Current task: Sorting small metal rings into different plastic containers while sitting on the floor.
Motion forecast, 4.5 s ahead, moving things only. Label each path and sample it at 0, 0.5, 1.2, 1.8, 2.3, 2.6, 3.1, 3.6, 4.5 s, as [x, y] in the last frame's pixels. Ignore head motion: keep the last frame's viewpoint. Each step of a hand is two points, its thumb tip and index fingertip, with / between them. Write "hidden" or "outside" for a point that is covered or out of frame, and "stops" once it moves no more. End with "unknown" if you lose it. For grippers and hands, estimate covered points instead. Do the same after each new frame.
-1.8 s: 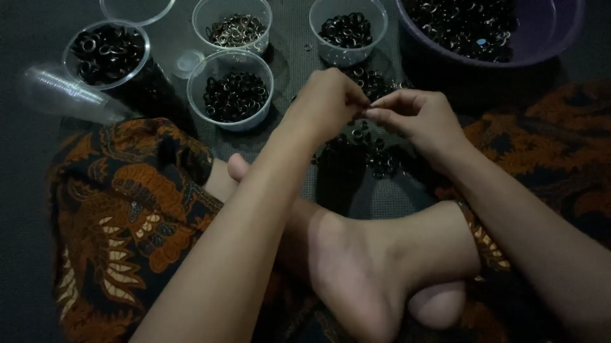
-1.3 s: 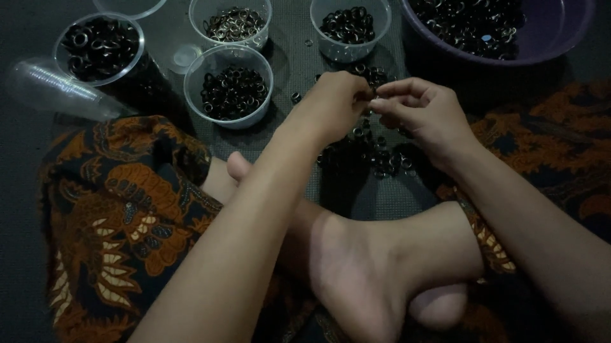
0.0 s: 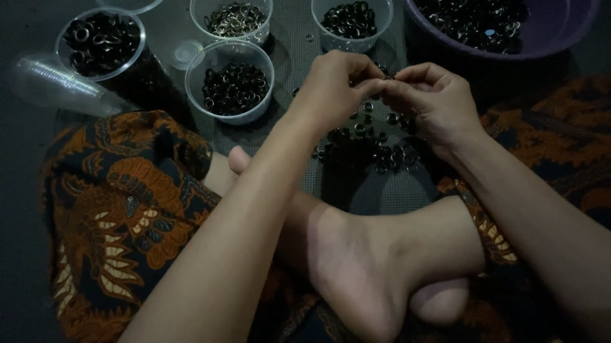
small black metal ring: [388, 77] [385, 69] [359, 52] [319, 13] [317, 12] [319, 13] hidden hidden hidden
small black metal ring: hidden hidden hidden hidden hidden hidden hidden [379, 81] outside
left hand: [381, 87]/[381, 83] [372, 69]/[374, 69] [348, 55]/[351, 57] [313, 19]/[317, 21] [311, 20]/[319, 23] [313, 21]/[320, 21] [342, 62]/[344, 59] [356, 87]/[358, 83] [294, 9]/[300, 8]
right hand: [390, 87]/[395, 80] [385, 87]/[385, 74] [385, 91]/[386, 86] [386, 96]/[385, 92] [385, 95]/[386, 92] [386, 95]/[385, 92] [385, 95]/[384, 93] [388, 84]/[378, 84] [382, 96]/[380, 90]

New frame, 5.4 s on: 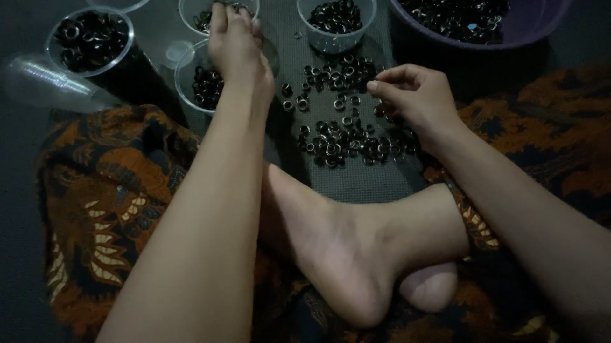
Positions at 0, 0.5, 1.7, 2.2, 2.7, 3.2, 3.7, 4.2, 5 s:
left hand: [240, 16]/[217, 3] [364, 77]/[365, 54] [363, 72]/[367, 55] [360, 76]/[372, 60] [362, 21]/[349, 18] [374, 70]/[376, 60] [285, 28]/[279, 16] [330, 104]/[349, 91] [321, 101]/[333, 104]
right hand: [373, 89]/[375, 85] [387, 67]/[380, 73] [384, 67]/[371, 71] [380, 76]/[372, 76] [385, 72]/[386, 77] [386, 71]/[381, 70] [393, 69]/[381, 69] [371, 108]/[362, 90] [373, 125]/[362, 111]

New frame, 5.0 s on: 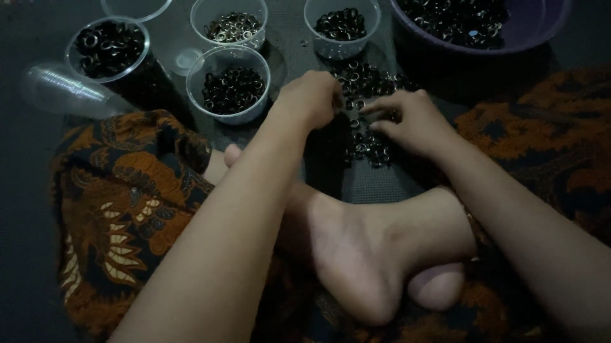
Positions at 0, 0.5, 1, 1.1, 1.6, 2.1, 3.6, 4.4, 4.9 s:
small black metal ring: hidden hidden hidden hidden hidden hidden [364, 89] [370, 69] [364, 54]
left hand: [326, 106]/[337, 109] [324, 113]/[338, 113] [346, 108]/[347, 102] [353, 96]/[350, 97] [356, 87]/[359, 99] [250, 22]/[255, 35] [343, 94]/[357, 83] [363, 65]/[357, 63] [360, 52]/[353, 57]
right hand: [377, 129]/[366, 115] [375, 119]/[370, 109] [362, 117]/[363, 109] [363, 106]/[362, 103] [361, 100]/[362, 82] [356, 101]/[366, 70] [368, 94]/[376, 82] [377, 70]/[377, 68] [388, 69]/[377, 70]

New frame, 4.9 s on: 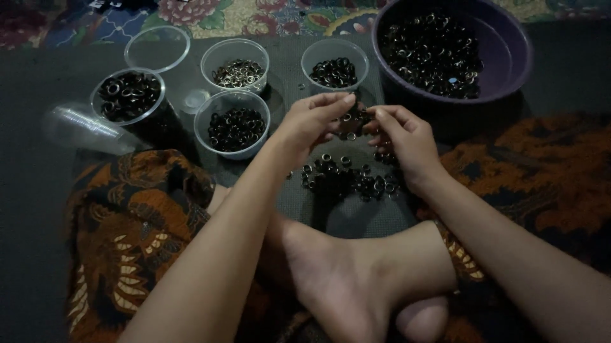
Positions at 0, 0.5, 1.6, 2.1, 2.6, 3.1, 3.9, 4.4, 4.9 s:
left hand: [352, 99]/[347, 100] [339, 54]/[338, 52] [334, 146]/[341, 126] [317, 138]/[320, 120] [327, 172]/[321, 154] [314, 132]/[315, 122] [341, 168]/[348, 163] [317, 112]/[309, 95] [308, 99]/[310, 96]
right hand: [379, 113]/[370, 112] [390, 118]/[378, 114] [357, 148]/[362, 134] [364, 140]/[368, 137] [364, 143]/[367, 133] [372, 128]/[375, 123] [370, 143]/[370, 139] [378, 137]/[382, 132] [378, 144]/[378, 142]

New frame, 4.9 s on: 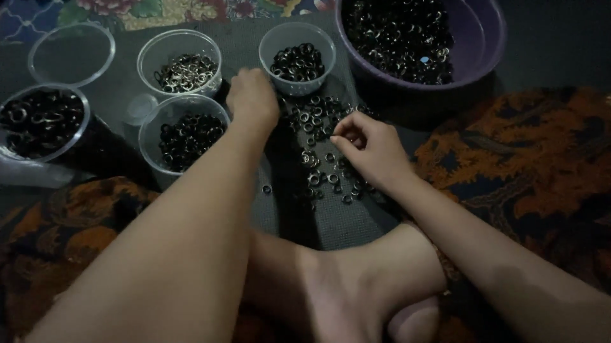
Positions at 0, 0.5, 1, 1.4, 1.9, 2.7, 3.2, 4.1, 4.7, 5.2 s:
left hand: [258, 93]/[261, 90] [250, 68]/[253, 81] [262, 93]/[246, 74] [249, 103]/[240, 89] [326, 106]/[322, 104] [328, 115]/[329, 115] [325, 92]/[325, 94] [297, 126]/[304, 127] [301, 138]/[309, 128] [287, 153]/[308, 137]
right hand: [338, 143]/[338, 140] [337, 141]/[337, 138] [339, 141]/[339, 139] [336, 142]/[335, 138] [350, 103]/[355, 99] [345, 109]/[341, 108] [355, 95]/[349, 102] [362, 150]/[363, 142] [346, 144]/[347, 138] [324, 155]/[314, 148]

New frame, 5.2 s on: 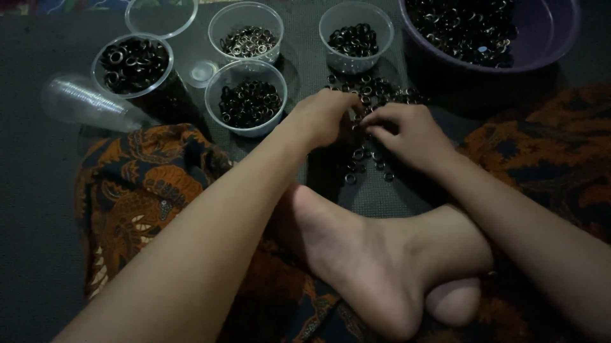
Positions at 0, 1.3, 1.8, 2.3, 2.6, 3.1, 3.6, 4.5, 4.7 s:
small silver metal ring: hidden [360, 112] [362, 110] [368, 102] [363, 97] hidden hidden hidden hidden
left hand: [338, 127]/[358, 115] [353, 117]/[357, 112] [354, 111]/[357, 108] [361, 104]/[361, 103] [357, 102]/[356, 98] [257, 15]/[254, 10] [327, 131]/[338, 126] [326, 126]/[342, 118] [328, 127]/[343, 116]
right hand: [373, 131]/[364, 124] [369, 118]/[368, 108] [365, 117]/[360, 114] [372, 100]/[373, 92] [373, 99]/[371, 92] [381, 115]/[379, 105] [366, 142]/[365, 125] [370, 127]/[371, 120] [366, 127]/[366, 117]

